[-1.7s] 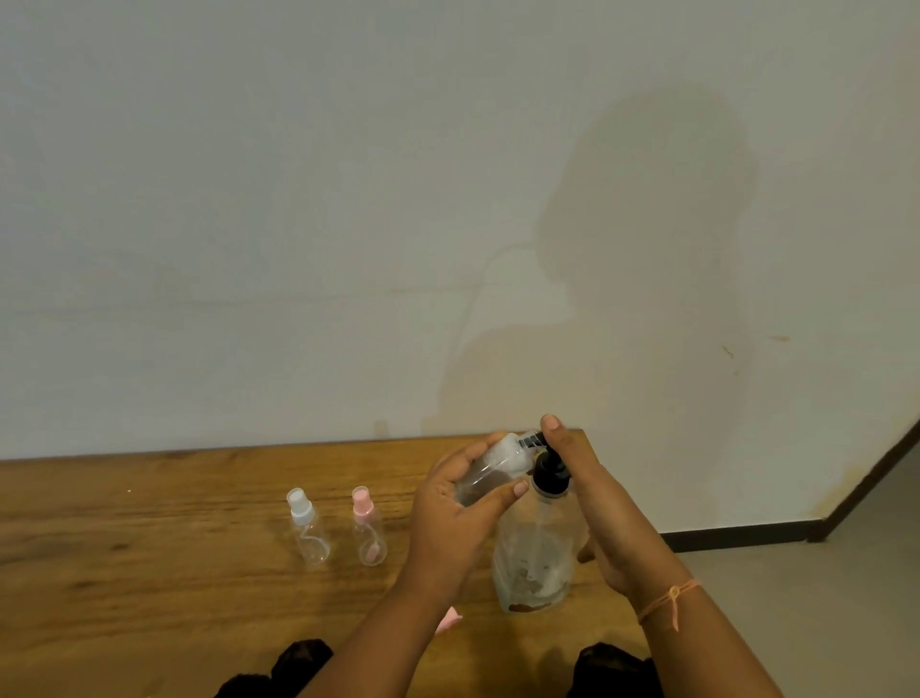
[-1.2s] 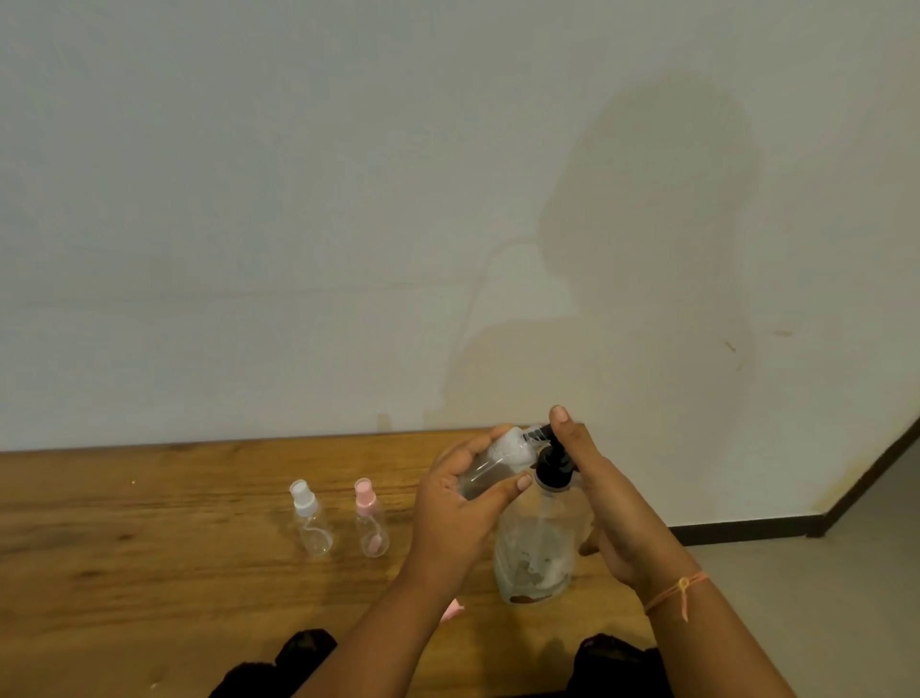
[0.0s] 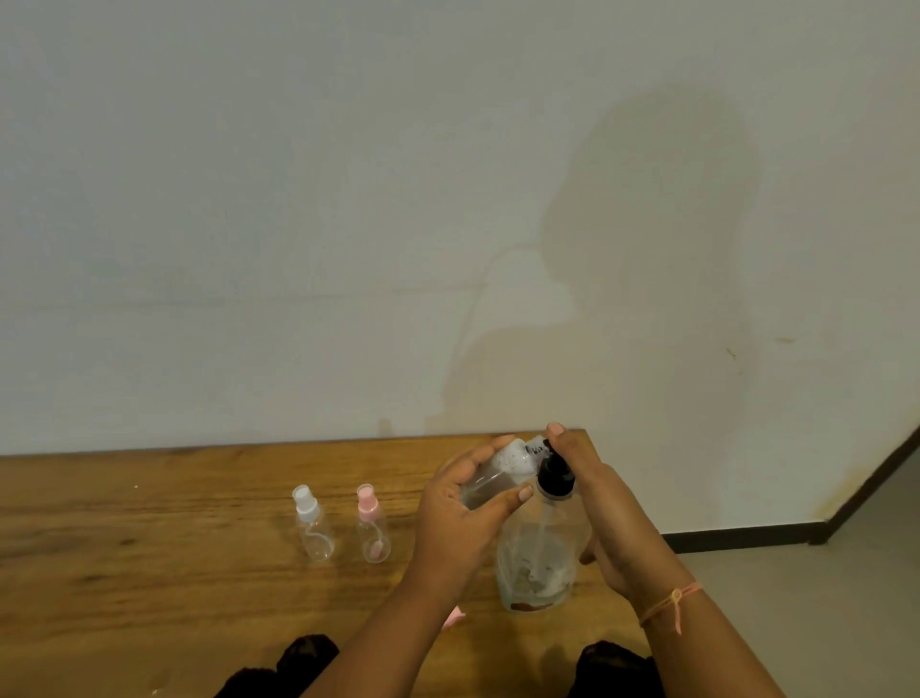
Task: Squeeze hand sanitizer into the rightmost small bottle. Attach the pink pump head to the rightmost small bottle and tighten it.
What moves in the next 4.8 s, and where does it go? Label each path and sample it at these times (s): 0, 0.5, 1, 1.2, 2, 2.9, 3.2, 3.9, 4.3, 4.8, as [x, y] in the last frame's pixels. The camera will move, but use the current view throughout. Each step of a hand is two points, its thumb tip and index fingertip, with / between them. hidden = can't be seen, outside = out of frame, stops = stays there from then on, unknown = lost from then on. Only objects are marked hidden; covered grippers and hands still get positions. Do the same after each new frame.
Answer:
small clear pump bottle: [500, 472] [500, 474] [497, 471] [500, 472] [484, 470] [444, 485] [417, 506] [399, 506] [404, 504] [373, 490]
pink pump head with tube: [456, 616] [456, 616] [456, 616] [456, 616] [456, 616] [456, 616] [456, 616] [436, 591] [432, 556] [465, 507]
left hand: [536, 487]/[515, 436] [533, 490]/[512, 439] [532, 484]/[511, 436] [535, 488]/[514, 437] [514, 493]/[497, 440] [473, 492]/[451, 458] [449, 512]/[418, 479] [427, 513]/[395, 482] [432, 508]/[400, 477] [407, 484]/[374, 465]
right hand: [552, 426]/[525, 450] [541, 422]/[518, 446] [553, 418]/[522, 438] [552, 425]/[524, 446] [561, 417]/[529, 438] [572, 417]/[535, 446] [558, 419]/[566, 424] [435, 597]/[428, 571] [440, 581]/[425, 562] [445, 499]/[438, 471]

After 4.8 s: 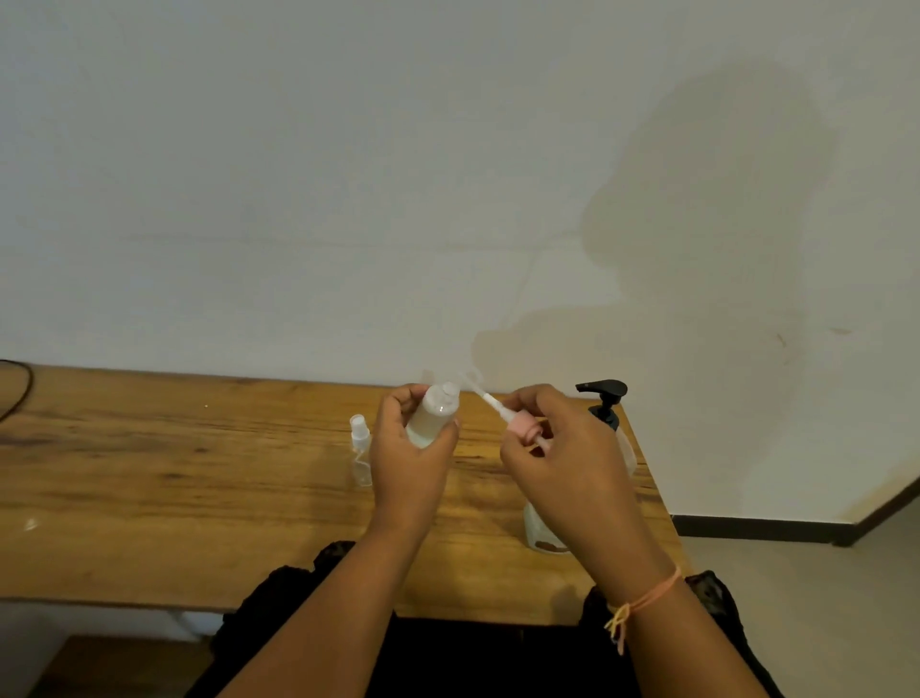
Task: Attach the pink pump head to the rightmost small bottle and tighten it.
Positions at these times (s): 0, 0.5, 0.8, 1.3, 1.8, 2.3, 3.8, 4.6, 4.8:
small clear pump bottle: [431, 414] [422, 420] [440, 429] [482, 472] [483, 466] [483, 464] [480, 459] [480, 457] [480, 466]
pink pump head with tube: [523, 426] [531, 425] [530, 429] [508, 441] [493, 414] [501, 410] [491, 407] [496, 409] [496, 414]
left hand: [460, 415]/[435, 391] [448, 418]/[428, 397] [466, 433]/[447, 405] [514, 483]/[494, 445] [511, 469]/[491, 436] [514, 466]/[495, 435] [505, 472]/[484, 445] stops
right hand: [500, 424]/[496, 398] [510, 427]/[499, 405] [509, 431]/[498, 411] [513, 415]/[509, 384] [473, 434]/[498, 383] [468, 429]/[487, 386] [489, 419]/[475, 401] [493, 423]/[473, 390] [476, 430]/[481, 413]

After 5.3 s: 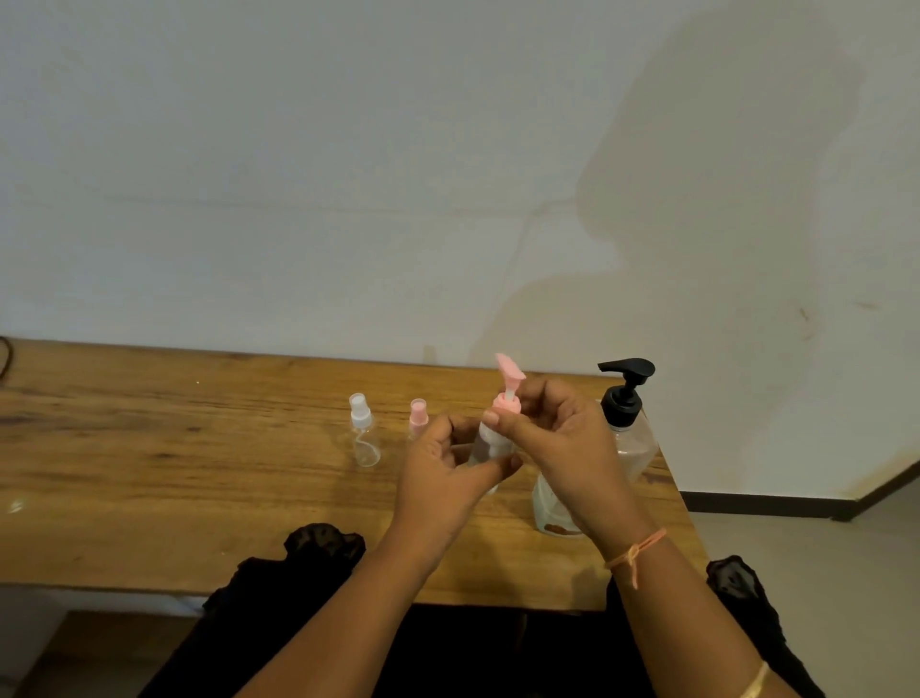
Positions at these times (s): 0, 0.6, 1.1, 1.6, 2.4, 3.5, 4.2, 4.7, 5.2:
small clear pump bottle: [490, 449] [489, 446] [485, 452] [486, 451] [504, 466] [505, 476] [482, 452] [483, 459] [471, 439]
pink pump head with tube: [507, 393] [506, 395] [496, 400] [507, 401] [515, 395] [517, 397] [506, 398] [506, 416] [490, 407]
left hand: [520, 458]/[494, 430] [519, 450]/[492, 429] [514, 459]/[491, 436] [516, 456]/[493, 429] [521, 466]/[516, 427] [519, 469]/[527, 445] [505, 458]/[504, 415] [433, 416]/[436, 381] [409, 399]/[406, 377]
right hand: [485, 414]/[495, 396] [481, 409]/[488, 383] [470, 414]/[497, 400] [473, 416]/[500, 405] [506, 402]/[486, 392] [499, 397]/[475, 388] [488, 412]/[483, 382] [484, 422]/[492, 402] [474, 409]/[483, 405]

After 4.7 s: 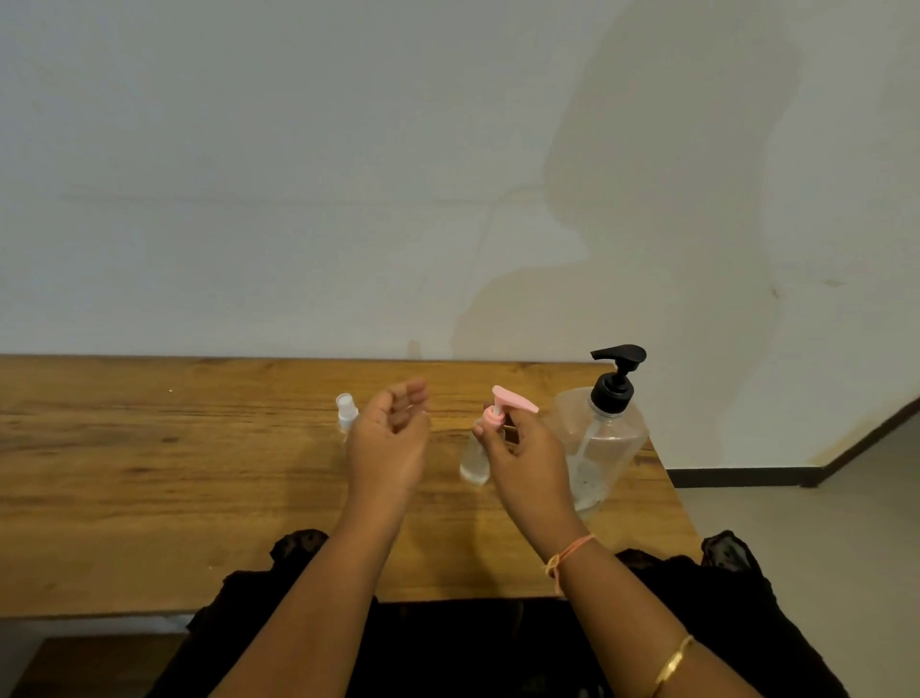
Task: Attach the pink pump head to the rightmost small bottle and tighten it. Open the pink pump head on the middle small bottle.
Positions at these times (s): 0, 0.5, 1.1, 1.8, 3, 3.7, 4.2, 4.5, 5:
small clear pump bottle: [479, 453] [463, 434] [469, 418] stops
pink pump head with tube: [499, 409] [481, 400] [478, 393] stops
small spray bottle with pink top: hidden hidden hidden [410, 429] [458, 449] stops
left hand: [425, 413]/[427, 378] [400, 397]/[396, 375] [408, 400]/[405, 380] [434, 450]/[408, 425] [470, 459]/[458, 427] [469, 464]/[455, 433] stops
right hand: [477, 416]/[483, 395] [464, 403]/[472, 398] [456, 402]/[486, 391] [482, 462]/[487, 444] [462, 424]/[481, 440] [457, 427]/[473, 411] [462, 446]/[468, 426] stops

